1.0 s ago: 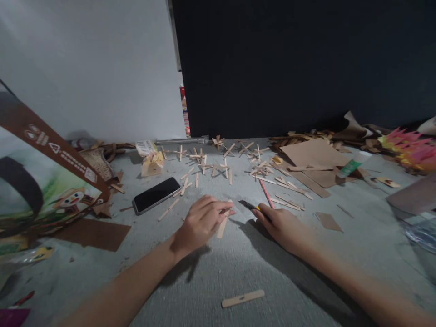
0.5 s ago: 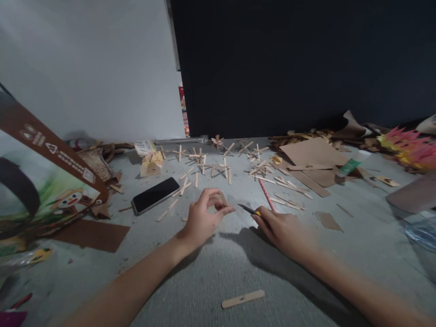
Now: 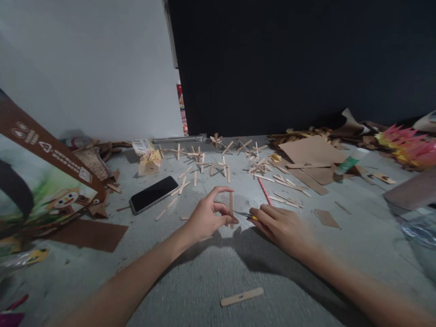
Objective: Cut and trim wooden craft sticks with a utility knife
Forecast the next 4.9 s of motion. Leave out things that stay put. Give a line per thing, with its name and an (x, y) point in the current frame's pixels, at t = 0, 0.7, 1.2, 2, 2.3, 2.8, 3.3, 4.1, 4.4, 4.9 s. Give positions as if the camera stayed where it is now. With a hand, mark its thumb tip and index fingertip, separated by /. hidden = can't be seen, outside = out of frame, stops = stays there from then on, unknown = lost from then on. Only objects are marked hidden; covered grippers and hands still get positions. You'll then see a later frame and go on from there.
yellow utility knife: (251, 216) (248, 218) (242, 217) (241, 218) (241, 218) (240, 217) (240, 218) (245, 213) (248, 193) (237, 190)
wooden craft stick: (231, 208) (225, 215) (226, 216) (226, 216) (225, 215) (226, 215) (225, 215) (225, 214) (220, 211) (221, 205)
left hand: (237, 222)/(234, 193) (231, 224)/(232, 203) (230, 225)/(232, 206) (231, 226)/(233, 208) (231, 226)/(232, 208) (230, 225)/(232, 207) (229, 225)/(231, 209) (229, 225)/(229, 206) (220, 220)/(217, 215) (211, 203)/(214, 209)
right hand: (252, 219)/(253, 219) (248, 221)/(253, 222) (242, 220)/(252, 224) (241, 220)/(250, 224) (241, 220)/(250, 224) (241, 220)/(246, 225) (240, 221)/(244, 220) (245, 217)/(252, 217) (247, 199)/(252, 204) (236, 195)/(236, 195)

